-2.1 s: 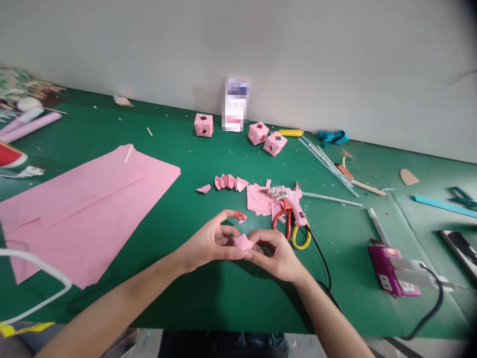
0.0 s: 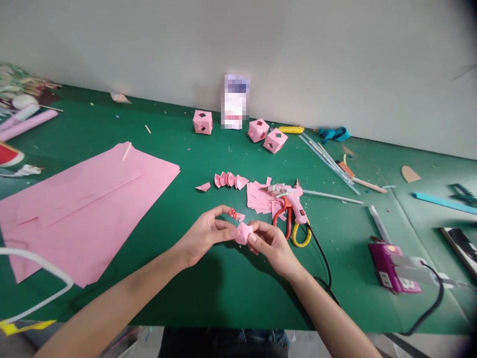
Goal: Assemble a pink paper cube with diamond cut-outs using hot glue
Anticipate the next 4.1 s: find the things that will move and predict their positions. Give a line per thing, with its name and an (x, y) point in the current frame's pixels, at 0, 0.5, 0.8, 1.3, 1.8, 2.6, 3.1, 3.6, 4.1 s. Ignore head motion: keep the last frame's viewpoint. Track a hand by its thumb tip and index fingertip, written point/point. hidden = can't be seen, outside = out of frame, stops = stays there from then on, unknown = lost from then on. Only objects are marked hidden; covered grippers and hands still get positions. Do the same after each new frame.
small folded pink paper assembly: (243, 234) (240, 230) (243, 232) (243, 231) (242, 231) (247, 234) (244, 233) (240, 230) (234, 229)
right hand: (248, 235)/(247, 238) (260, 224)/(247, 239) (249, 233)/(250, 239) (249, 231)/(249, 239) (248, 229)/(247, 239) (242, 246)/(250, 239) (246, 237)/(246, 240) (254, 235)/(241, 236) (243, 237)/(235, 238)

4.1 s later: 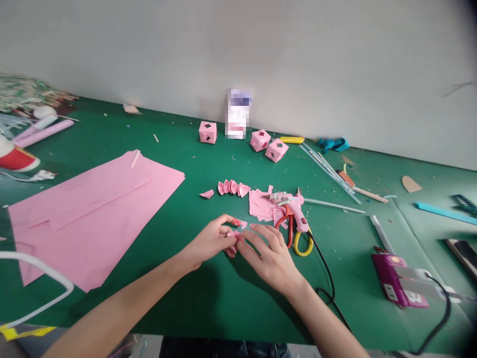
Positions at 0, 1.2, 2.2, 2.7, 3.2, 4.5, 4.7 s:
small folded pink paper assembly: (236, 237) (232, 226) (236, 213) (238, 213) stops
pink hot glue gun: (294, 205) (294, 205) (296, 202) (286, 204) (281, 208) stops
left hand: (247, 237)/(240, 226) (238, 225)/(233, 218) (238, 213)/(236, 208) stops
right hand: (245, 244)/(238, 245) (285, 258)/(275, 240) (291, 211)/(302, 214) (280, 215)/(292, 212) (279, 219)/(287, 213) stops

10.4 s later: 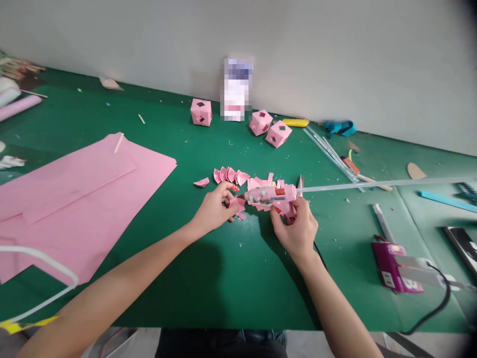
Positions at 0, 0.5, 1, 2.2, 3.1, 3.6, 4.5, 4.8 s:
small folded pink paper assembly: (237, 204) (238, 205) (237, 204) (238, 205) (237, 205) (238, 205) (245, 214) (247, 222)
pink hot glue gun: (277, 196) (276, 196) (276, 196) (276, 197) (274, 198) (280, 195) (301, 190) (301, 190)
left hand: (239, 206)/(237, 194) (239, 206)/(237, 195) (238, 207)/(237, 195) (238, 207)/(237, 195) (239, 206)/(237, 195) (237, 207)/(237, 195) (245, 214)/(242, 195) (247, 221)/(248, 198)
right hand: (274, 206)/(283, 203) (274, 207)/(282, 204) (276, 207)/(284, 205) (276, 208)/(284, 204) (273, 209)/(281, 203) (276, 206)/(287, 201) (253, 213)/(253, 208) (258, 207)/(250, 213)

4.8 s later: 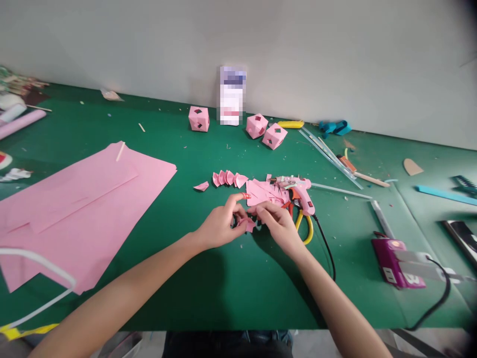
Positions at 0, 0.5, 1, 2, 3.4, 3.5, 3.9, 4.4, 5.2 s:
left hand: (247, 223)/(247, 200) (249, 227)/(250, 201) (245, 224)/(249, 201) (246, 226)/(250, 200) (249, 214)/(247, 203) stops
right hand: (257, 208)/(249, 214) (249, 218)/(249, 226) (245, 218)/(247, 225) (248, 221)/(250, 229) (250, 216)/(254, 224) (250, 215)/(256, 224) (249, 212)/(251, 220) stops

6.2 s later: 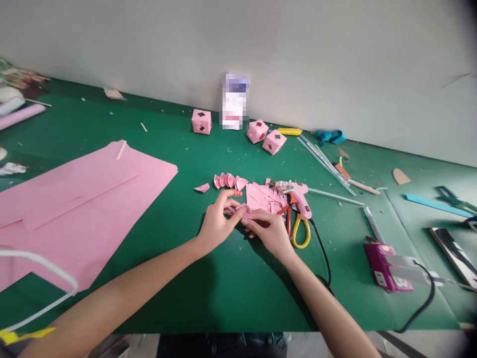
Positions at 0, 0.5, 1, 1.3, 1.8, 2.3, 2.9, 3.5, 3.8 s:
left hand: (245, 208)/(238, 197) (245, 212)/(243, 201) (243, 211)/(243, 202) (240, 206)/(238, 198) (243, 210)/(243, 201) stops
right hand: (239, 223)/(240, 221) (242, 218)/(245, 220) (242, 219)/(245, 222) (243, 217)/(241, 218) (244, 215)/(244, 222) (246, 218)/(253, 227) (243, 214)/(246, 222) (243, 217)/(247, 220) (243, 219)/(246, 221)

